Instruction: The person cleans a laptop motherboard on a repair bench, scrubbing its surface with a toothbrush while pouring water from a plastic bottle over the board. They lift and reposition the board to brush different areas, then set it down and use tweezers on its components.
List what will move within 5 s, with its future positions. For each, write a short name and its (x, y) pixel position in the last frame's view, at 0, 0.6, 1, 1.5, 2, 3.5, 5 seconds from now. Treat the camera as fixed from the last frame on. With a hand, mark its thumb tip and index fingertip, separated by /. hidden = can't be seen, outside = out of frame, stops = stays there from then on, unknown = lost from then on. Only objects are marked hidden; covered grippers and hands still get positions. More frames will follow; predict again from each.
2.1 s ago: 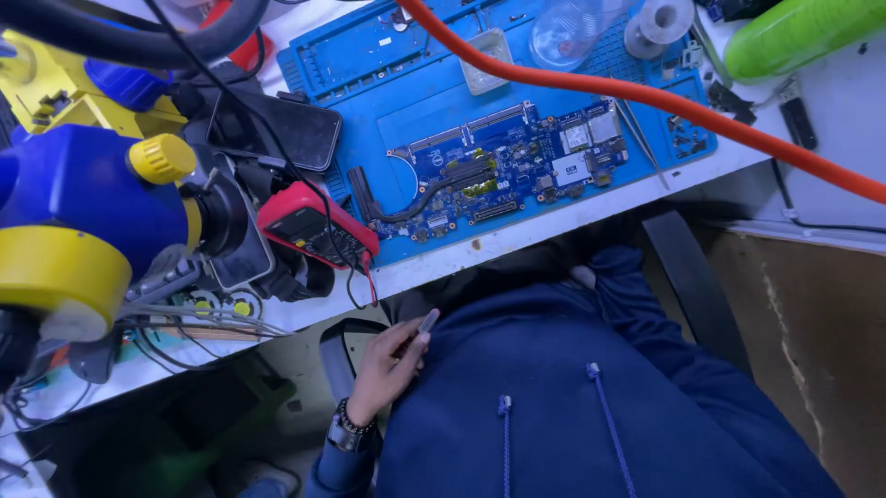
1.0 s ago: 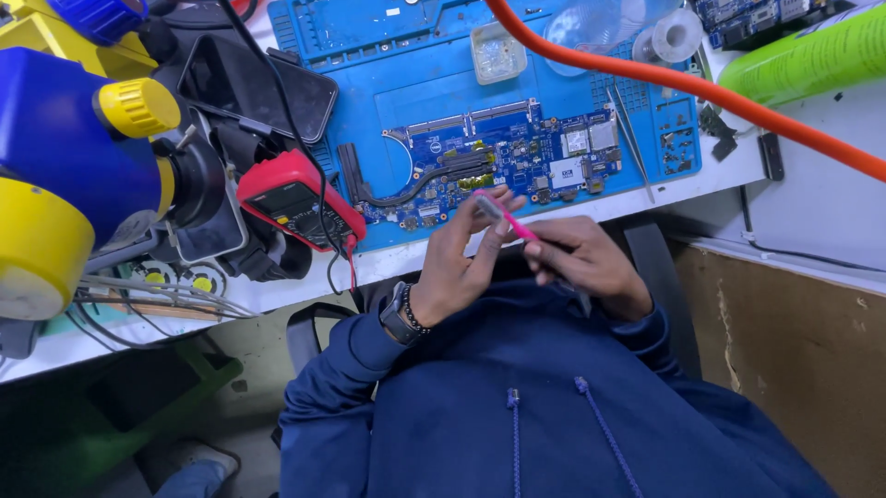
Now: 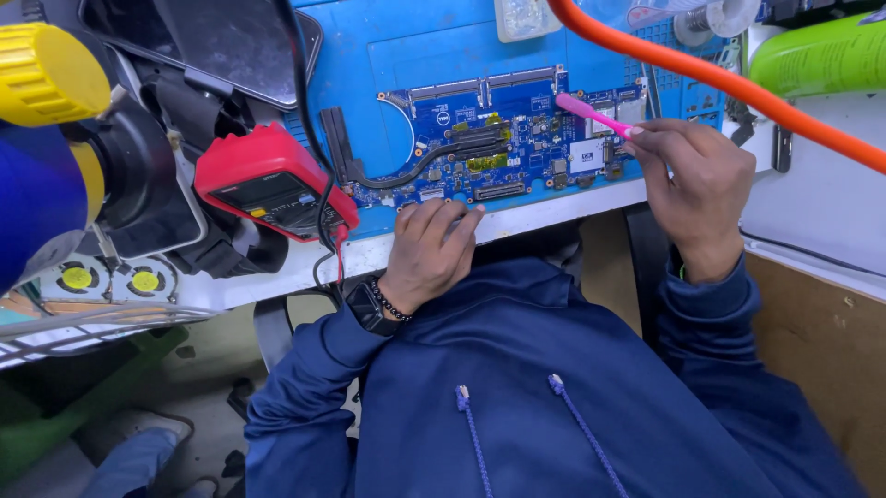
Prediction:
pink toothbrush: (626, 131) (624, 134) (632, 132) (646, 137) (641, 164) (475, 218) (476, 222)
clear plastic bottle: (640, 11) (640, 11) (640, 11) (640, 11) (640, 11) hidden (684, 131)
left hand: (470, 226)/(479, 209) (470, 228)/(477, 210) (468, 225)/(477, 211) (465, 226)/(477, 210) (465, 226)/(475, 212) (488, 227)/(512, 220) (489, 228)/(511, 222)
right hand: (629, 137)/(638, 141) (626, 141)/(635, 143) (631, 141)/(640, 141) (655, 146)/(659, 144) (652, 165)/(647, 162) unknown

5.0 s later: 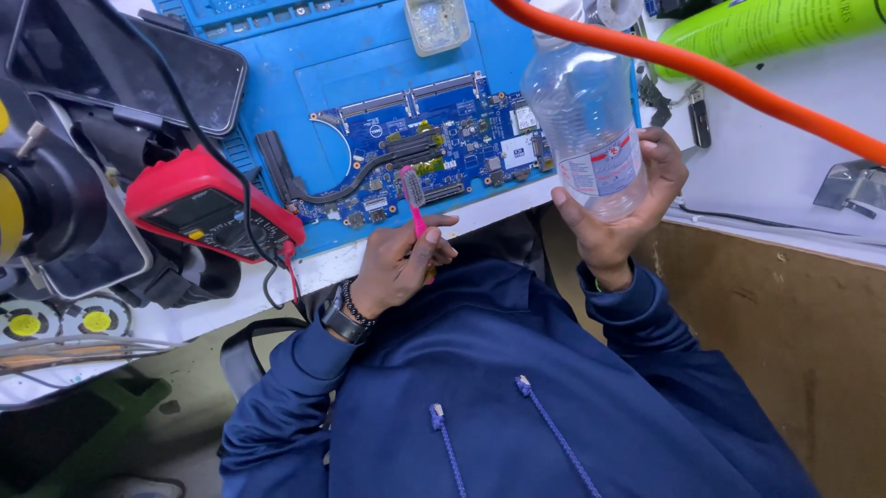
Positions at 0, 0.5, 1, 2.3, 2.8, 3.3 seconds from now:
clear plastic bottle: (584, 113) (579, 114) (573, 109) (579, 104) (637, 93) (695, 126)
left hand: (432, 229)/(454, 222) (434, 230)/(454, 223) (435, 231)/(455, 222) (436, 233)/(455, 222) (439, 237)/(458, 224) (445, 243)/(463, 225)
right hand: (555, 193)/(652, 149) (550, 191)/(645, 148) (547, 185)/(640, 144) (564, 179)/(650, 136) (693, 151)/(661, 98) (776, 137)/(711, 70)

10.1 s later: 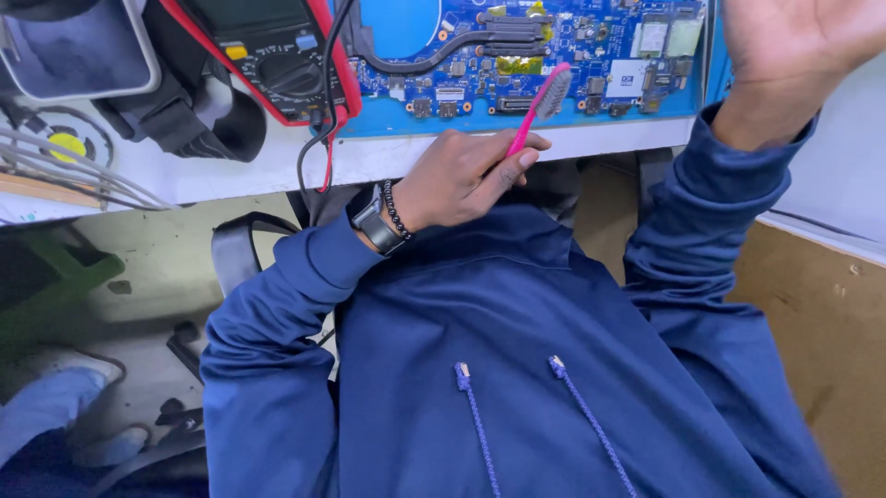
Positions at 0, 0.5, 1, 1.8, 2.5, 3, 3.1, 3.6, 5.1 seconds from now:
pink toothbrush: (518, 144) (505, 139) (503, 136) (680, 117) (668, 81) (676, 81) (680, 76) (690, 86) (718, 48)
blue laptop motherboard: (526, 44) (526, 44) (526, 44) (526, 44) (526, 44) (526, 44) (526, 44) (526, 44) (550, 76)
left hand: (525, 163)/(546, 150) (517, 158)/(538, 145) (520, 154)/(540, 147) (509, 127)/(504, 120) (507, 133)/(500, 132) (480, 198)/(473, 148) (468, 189)/(463, 140) (464, 191)/(441, 133) (469, 169)/(451, 222)

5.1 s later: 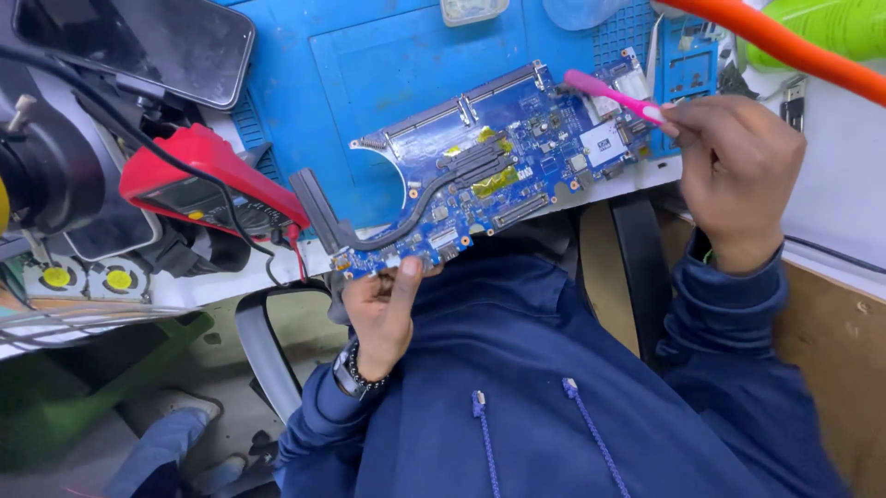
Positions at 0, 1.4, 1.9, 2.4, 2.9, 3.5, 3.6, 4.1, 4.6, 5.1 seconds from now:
pink toothbrush: (645, 111) (663, 111) (631, 118) (634, 114) (652, 107) (616, 130) (586, 147) (613, 150) (612, 148) (614, 156)
left hand: (417, 261)/(412, 306) (413, 284)/(407, 260) (410, 279)/(416, 270) (406, 272)/(418, 282) (403, 270)/(414, 272) (409, 274)/(413, 256) (415, 265)/(424, 268) (410, 273)/(407, 316) (410, 274)/(423, 276) (409, 274)/(421, 270)
right hand: (673, 110)/(667, 113) (692, 101)/(683, 107) (674, 105)/(657, 111) (674, 99)/(661, 103) (688, 102)/(674, 108) (628, 137)/(632, 131) (619, 145)/(613, 144) (634, 151)/(634, 147) stops

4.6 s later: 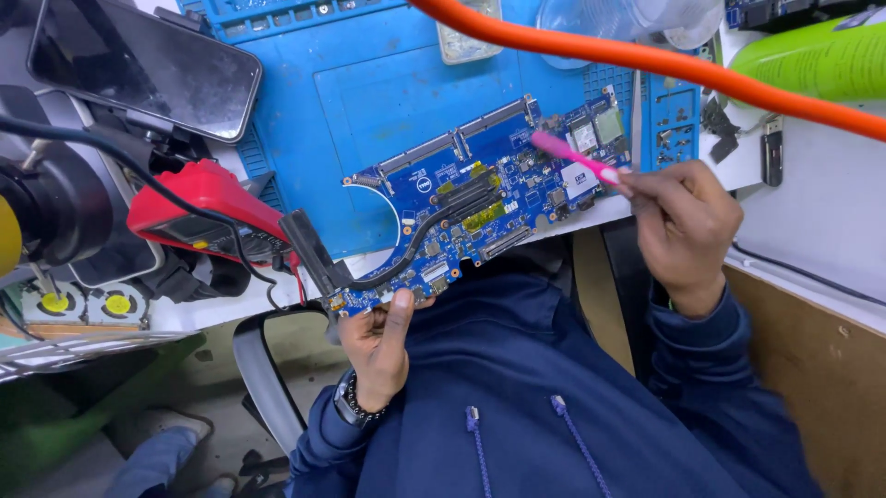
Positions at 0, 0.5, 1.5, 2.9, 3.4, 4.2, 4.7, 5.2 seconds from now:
pink toothbrush: (605, 172) (607, 179) (621, 187) (613, 155) (623, 138) (612, 157) (577, 191) (607, 183)
left hand: (408, 293)/(420, 294) (407, 293)/(418, 288) (403, 294)/(403, 307) (401, 292)/(379, 342) (393, 288)/(400, 285) (395, 288)/(402, 311) (395, 294)/(404, 309) (400, 281)/(408, 318)
right hand: (623, 174)/(626, 172) (627, 178)/(628, 175) (636, 191)/(641, 188) (627, 162)/(632, 159) (628, 151)/(633, 148) (638, 151)/(633, 150) (610, 195)/(603, 194) (629, 203)/(622, 189)

